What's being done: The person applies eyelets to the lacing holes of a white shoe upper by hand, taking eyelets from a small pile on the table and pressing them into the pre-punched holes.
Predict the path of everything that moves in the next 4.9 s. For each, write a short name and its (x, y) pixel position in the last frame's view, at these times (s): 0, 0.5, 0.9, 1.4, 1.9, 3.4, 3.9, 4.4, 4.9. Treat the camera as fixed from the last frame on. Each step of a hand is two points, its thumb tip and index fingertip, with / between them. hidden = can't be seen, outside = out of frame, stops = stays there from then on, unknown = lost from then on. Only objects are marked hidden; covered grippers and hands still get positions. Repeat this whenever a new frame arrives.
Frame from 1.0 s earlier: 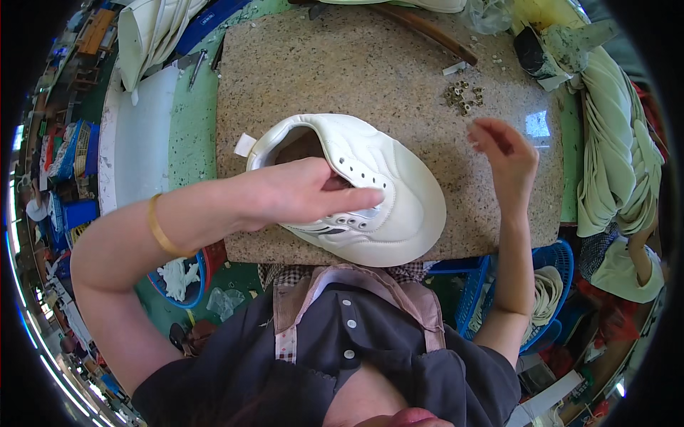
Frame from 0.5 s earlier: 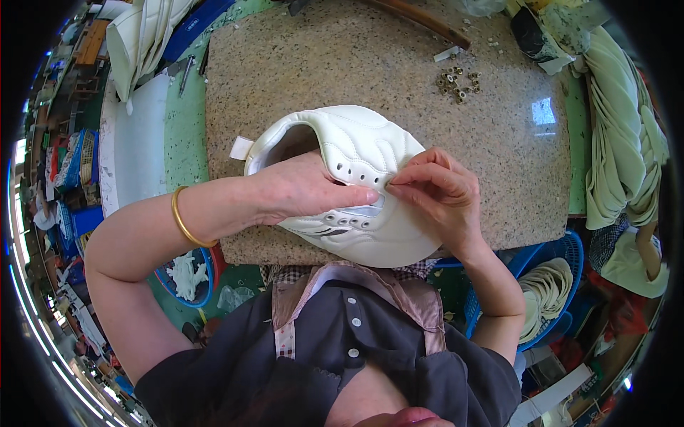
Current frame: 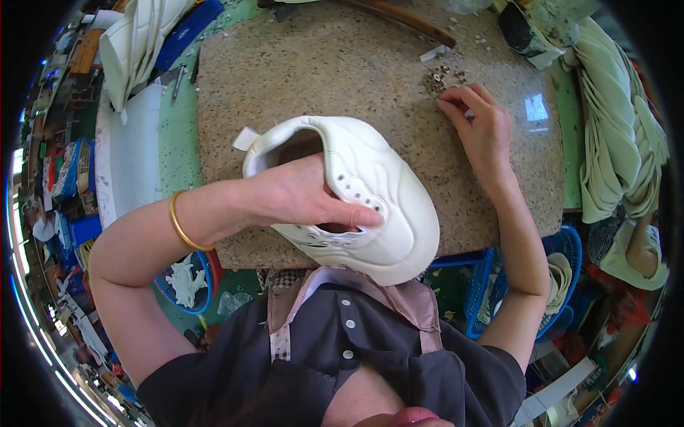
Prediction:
white shoe upper: (353, 195) (336, 191) (336, 194) (333, 196) (349, 200) (346, 195) (350, 202) (351, 192) (350, 194)
small metal eyelet: (438, 97) (367, 191) (368, 193) (356, 202) (364, 210) (368, 209) (368, 223) (374, 207) (377, 211)
small metal eyelet: hidden hidden hidden hidden (429, 94) (360, 201) (361, 214) (366, 196) (370, 203)
small metal eyelet: hidden hidden hidden hidden hidden (385, 181) (371, 184) (357, 187) hidden
small metal eyelet: hidden hidden hidden hidden hidden hidden hidden (456, 96) (359, 188)
left hand: (373, 211)/(375, 195) (357, 191)/(361, 184) (327, 188)/(339, 205) (355, 213)/(359, 198) (355, 217)/(354, 212) (351, 211)/(354, 196) (359, 214)/(349, 214) (358, 199)/(359, 189) (360, 199)/(353, 188)
right hand: (449, 104)/(449, 95) (387, 187)/(387, 178) (374, 192)/(373, 188) (367, 205)/(364, 194) (440, 97)/(438, 90) (398, 186)/(395, 174) (409, 169)/(402, 153) (461, 98)/(463, 92) (372, 190)/(368, 178)

